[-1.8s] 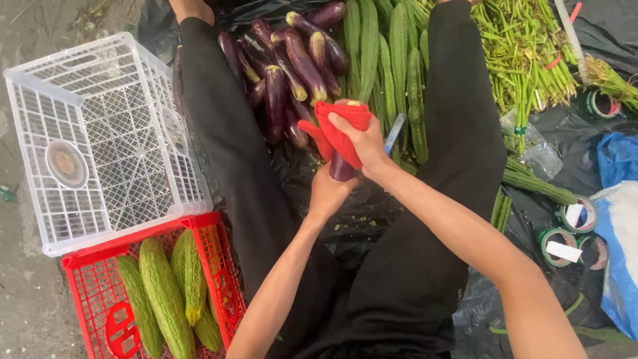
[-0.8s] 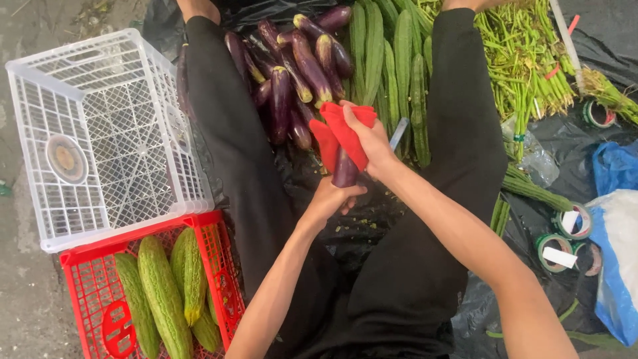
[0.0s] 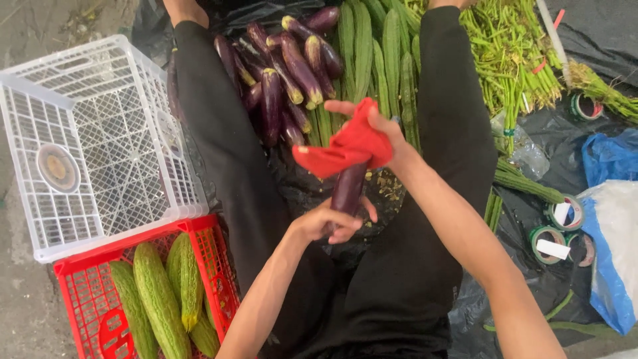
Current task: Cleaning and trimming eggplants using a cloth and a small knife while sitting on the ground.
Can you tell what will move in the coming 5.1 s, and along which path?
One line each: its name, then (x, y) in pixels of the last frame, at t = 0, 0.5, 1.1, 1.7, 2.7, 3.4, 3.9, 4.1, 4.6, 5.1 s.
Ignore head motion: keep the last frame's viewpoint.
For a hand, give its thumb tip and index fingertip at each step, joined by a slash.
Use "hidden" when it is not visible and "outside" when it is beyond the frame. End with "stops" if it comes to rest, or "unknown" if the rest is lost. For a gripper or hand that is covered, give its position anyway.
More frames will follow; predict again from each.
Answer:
purple eggplant: (351, 177) (327, 183) (335, 189) (342, 172) (346, 165) (343, 161) (339, 163) (333, 167) (334, 189) (331, 186)
red cloth: (349, 145) (314, 153) (332, 161) (333, 143) (351, 128) (343, 126) (337, 131) (328, 137) (325, 166) (315, 162)
left hand: (357, 225)/(373, 215) (352, 198)/(344, 202) (332, 227)/(350, 218) (346, 210)/(349, 204) (349, 198)/(334, 176) (350, 196)/(339, 183) (346, 189)/(334, 179) (346, 186)/(333, 176) (329, 218)/(355, 211) (352, 197)/(353, 197)
right hand: (375, 105)/(325, 101) (305, 155)/(310, 146) (343, 169)/(327, 145) (339, 111)/(345, 123) (364, 94)/(361, 105) (358, 96)/(347, 107) (334, 110)/(327, 107) (324, 127)/(316, 119) (334, 173)/(309, 141) (306, 168)/(305, 137)

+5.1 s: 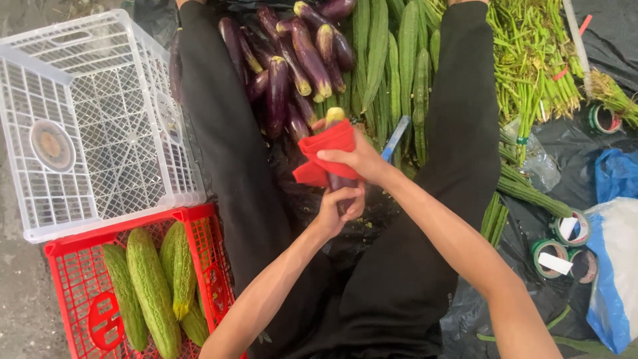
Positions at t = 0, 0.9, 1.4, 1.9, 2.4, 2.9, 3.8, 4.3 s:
purple eggplant: (340, 179) (346, 162) (346, 153) (346, 144) (351, 154) (356, 143) (326, 145) (319, 166)
red cloth: (325, 154) (363, 147) (333, 169) (337, 144) (350, 127) (342, 158) (359, 131) (354, 144)
left hand: (360, 192)/(362, 192) (367, 206)/(358, 212) (356, 209)/(351, 213) (360, 187)/(348, 178) (368, 183)/(352, 175) (363, 206)/(334, 210) (315, 160)/(320, 154) (331, 155)/(322, 148)
right hand: (316, 159)/(316, 126) (369, 145)/(342, 131) (328, 190)/(312, 149) (317, 161)/(327, 123) (329, 128)/(347, 104) (346, 177)/(308, 128) (333, 149)/(324, 102) (348, 174)/(311, 125)

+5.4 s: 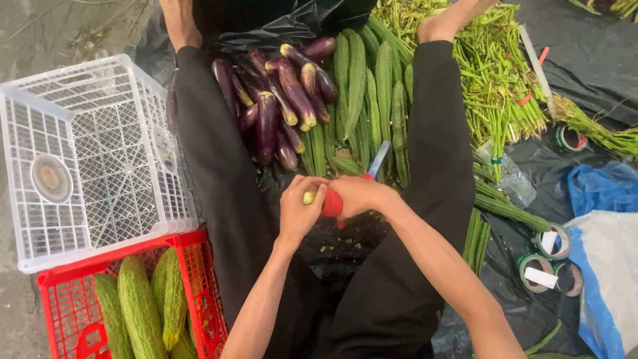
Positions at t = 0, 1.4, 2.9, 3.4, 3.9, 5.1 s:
purple eggplant: (321, 197) (319, 183) (298, 182) (311, 179) (283, 196) (269, 190)
red cloth: (335, 201) (339, 180) (341, 201) (355, 199) (321, 210) (313, 211)
left hand: (323, 187)/(328, 185) (300, 177)/(303, 190) (319, 174)/(312, 183) (319, 193)/(313, 171) (272, 172)/(277, 193) (246, 178)/(259, 171)
right hand: (339, 226)/(337, 208) (337, 177)/(325, 149) (336, 217)/(323, 199) (347, 210)/(334, 199) (313, 225)/(305, 201) (302, 193)/(310, 207)

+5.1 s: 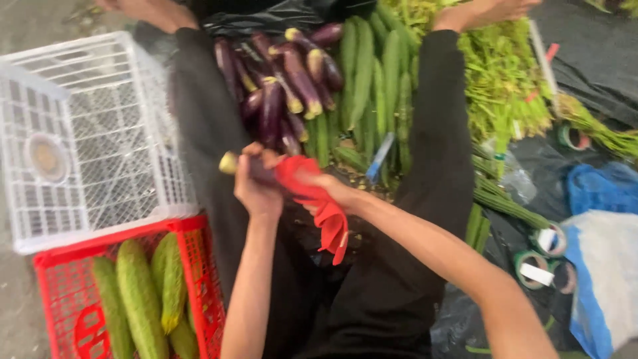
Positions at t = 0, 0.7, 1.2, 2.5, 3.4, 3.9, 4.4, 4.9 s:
purple eggplant: (265, 172) (258, 165) (293, 171) (315, 162) (283, 175) (317, 171) (317, 174) (314, 176)
red cloth: (315, 197) (292, 190) (337, 134) (310, 182) (314, 170) stops
blue utility knife: (380, 157) (380, 157) (380, 157) (380, 157) (380, 157) (364, 155) (369, 134) (170, 145)
left hand: (241, 158)/(256, 151) (233, 163)/(261, 138) (267, 154)/(303, 146) (300, 167)/(308, 144) (285, 166)/(284, 159) (334, 170)/(321, 162) (336, 168)/(322, 166) (331, 173)/(321, 166)
right hand: (301, 176)/(308, 191) (297, 186)/(310, 190) (343, 124)/(348, 94) (298, 187)/(317, 169) (364, 157)/(360, 151) (385, 165)/(398, 134) (393, 144)/(399, 124) (340, 171)/(332, 149)

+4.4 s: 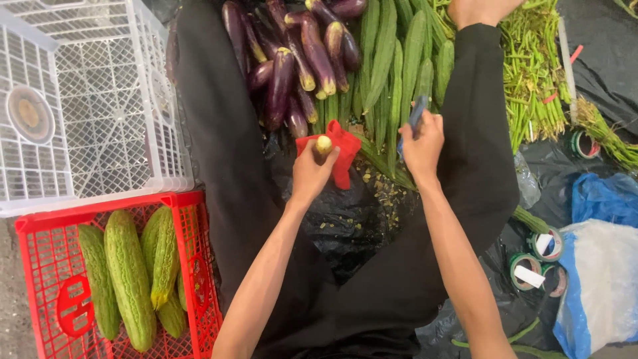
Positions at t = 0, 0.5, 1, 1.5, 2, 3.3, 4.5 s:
blue utility knife: (414, 120) hidden hidden (285, 114) (295, 126) hidden (337, 116)
left hand: (341, 150)/(326, 146) (337, 155)/(326, 147) (335, 147)/(319, 140) (334, 142)/(311, 137) (332, 144)/(309, 139) (336, 153)/(320, 129) (333, 145)/(319, 134)
right hand: (402, 129)/(410, 108) (348, 154)/(341, 129) (345, 142)/(340, 123) (349, 145)/(354, 104) (357, 145)/(347, 123) (353, 147)/(348, 142) (375, 115)/(367, 117)

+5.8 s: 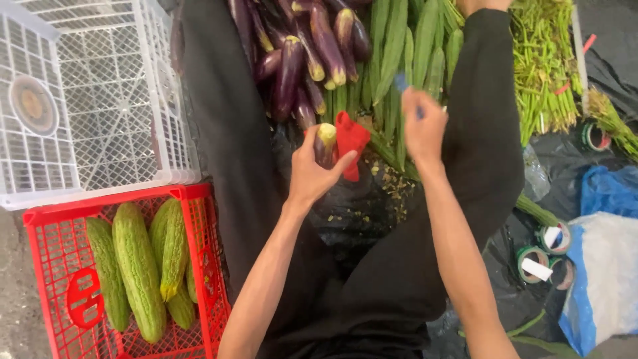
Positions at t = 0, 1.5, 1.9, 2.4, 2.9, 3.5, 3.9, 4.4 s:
blue utility knife: (409, 95) (382, 122) (360, 136) (355, 139) (409, 109) (361, 135) (359, 140) (401, 112)
left hand: (357, 158)/(331, 130) (304, 135)/(337, 141) (318, 142)/(331, 131) (307, 144)/(334, 131) (313, 135)/(335, 139) (297, 141)/(334, 135) (302, 141)/(334, 132) (326, 138)/(330, 133)
right hand: (409, 92)/(405, 110) (373, 124)/(374, 114) (347, 146)/(357, 123) (343, 145)/(348, 124) (403, 99)/(403, 100) (350, 146)/(358, 123) (345, 147)/(352, 127) (390, 106)/(394, 100)

